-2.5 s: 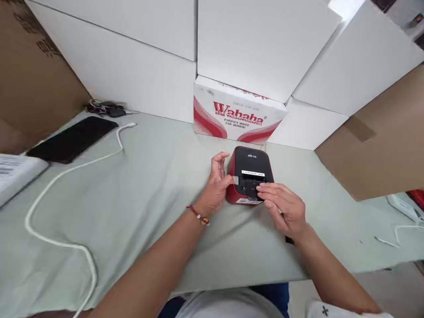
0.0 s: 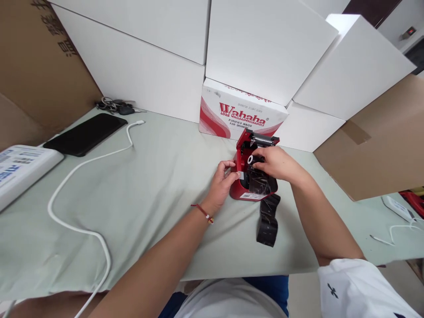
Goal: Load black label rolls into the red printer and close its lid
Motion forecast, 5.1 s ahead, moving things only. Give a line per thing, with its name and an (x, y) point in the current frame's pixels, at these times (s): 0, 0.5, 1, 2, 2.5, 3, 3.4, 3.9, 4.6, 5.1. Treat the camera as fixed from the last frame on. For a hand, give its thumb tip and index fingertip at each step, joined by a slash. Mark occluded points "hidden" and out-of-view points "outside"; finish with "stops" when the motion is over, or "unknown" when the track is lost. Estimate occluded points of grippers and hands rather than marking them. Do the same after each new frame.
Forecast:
black label roll: (256, 161) (251, 165) (251, 169) (251, 169) (251, 169) (251, 169) (251, 168) (289, 171) (288, 192) (288, 192)
black label roll: (270, 205) (270, 205) (270, 205) (270, 205) (270, 205) (270, 205) (270, 205) (270, 205) (282, 208) (250, 164)
left hand: (239, 173)/(234, 167) (246, 183)/(244, 168) (256, 195)/(267, 193) (241, 173)/(247, 163) (239, 173)/(228, 148) (240, 176)/(232, 156) (239, 173)/(233, 165) stops
right hand: (256, 164)/(250, 158) (249, 168)/(243, 164) (264, 138)/(261, 129) (265, 167)/(255, 170) (267, 197)/(259, 191) (269, 190)/(264, 192) (253, 169)/(248, 166) (288, 177)/(287, 173) (283, 209)/(271, 204) (246, 168)/(248, 161)

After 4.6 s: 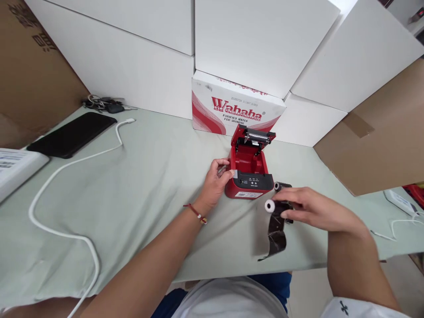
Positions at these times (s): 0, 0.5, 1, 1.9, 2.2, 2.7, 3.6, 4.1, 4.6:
black label roll: (277, 208) (245, 161) (245, 166) (245, 166) (245, 166) (245, 166) (245, 166) (242, 168) (261, 173)
left hand: (232, 170)/(227, 165) (233, 170)/(227, 165) (232, 171)/(228, 165) (243, 198)/(255, 194) (234, 183)/(239, 160) (233, 173)/(220, 149) (231, 173)/(222, 156) (232, 171)/(225, 161) (231, 170)/(225, 161)
right hand: (278, 208)/(267, 202) (241, 166)/(243, 159) (258, 132)/(254, 127) (265, 176)/(257, 164) (265, 182)/(254, 169) (267, 186)/(255, 168) (262, 173)/(255, 176) (247, 167)/(245, 167) (262, 170)/(261, 170)

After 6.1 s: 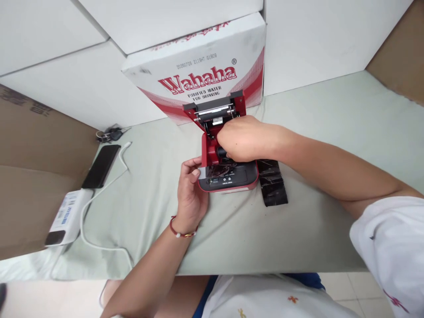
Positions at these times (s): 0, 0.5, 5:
black label roll: (225, 152) (229, 150) (279, 125)
left hand: (198, 169)/(199, 161) (224, 191)/(232, 188) (204, 170)/(200, 138)
right hand: (230, 152)/(230, 149) (223, 108)/(226, 114) (272, 115)/(278, 119)

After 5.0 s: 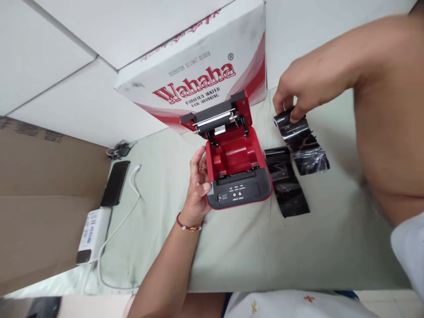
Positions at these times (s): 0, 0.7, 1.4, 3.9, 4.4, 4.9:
black label roll: (290, 121) (319, 135) stops
black label roll: (278, 157) (277, 153) (232, 158) hidden hidden (231, 154)
left hand: (211, 185)/(203, 147) (211, 186)/(204, 148) (211, 185)/(205, 149) (212, 186)/(187, 146) (210, 186)/(201, 150) (209, 185)/(204, 151)
right hand: (280, 111)/(288, 114) (290, 148)/(281, 146) (244, 158)/(243, 162) unknown

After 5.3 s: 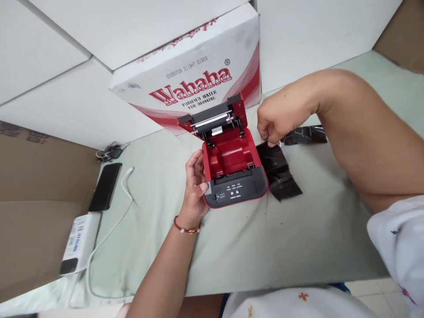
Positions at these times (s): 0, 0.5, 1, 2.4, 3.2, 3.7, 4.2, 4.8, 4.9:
black label roll: (291, 138) (280, 138) (256, 178) (231, 163) hidden hidden (221, 167) (226, 162) (263, 127)
black label roll: (268, 149) (276, 158) stops
left hand: (208, 185)/(201, 151) (208, 185)/(201, 151) (207, 184)/(200, 151) (191, 184)/(190, 153) (205, 186)/(209, 168) (210, 187)/(186, 148) (210, 185)/(199, 151) stops
right hand: (275, 140)/(274, 138) (287, 129)/(271, 132) (278, 163)/(258, 149) (212, 118)/(201, 100) (244, 161)/(262, 164) unknown

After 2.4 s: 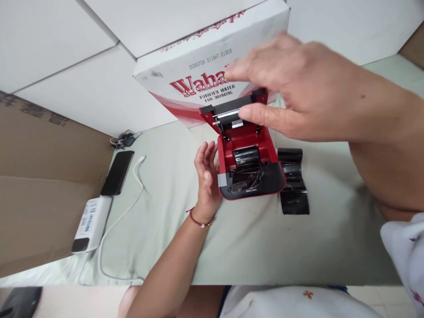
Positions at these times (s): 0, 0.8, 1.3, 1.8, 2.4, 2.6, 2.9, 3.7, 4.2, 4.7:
black label roll: (246, 157) hidden hidden (243, 158) (248, 154) (287, 122) (299, 133) (314, 148) (314, 148) hidden
black label roll: (290, 156) (290, 156) (290, 156) (290, 156) (290, 156) (290, 156) (290, 156) (286, 157) (283, 151) (311, 156)
left hand: (207, 174)/(206, 145) (220, 178)/(223, 161) (224, 179)/(202, 140) (224, 177)/(214, 144) stops
right hand: (238, 108)/(225, 91) (261, 156)/(279, 161) unknown

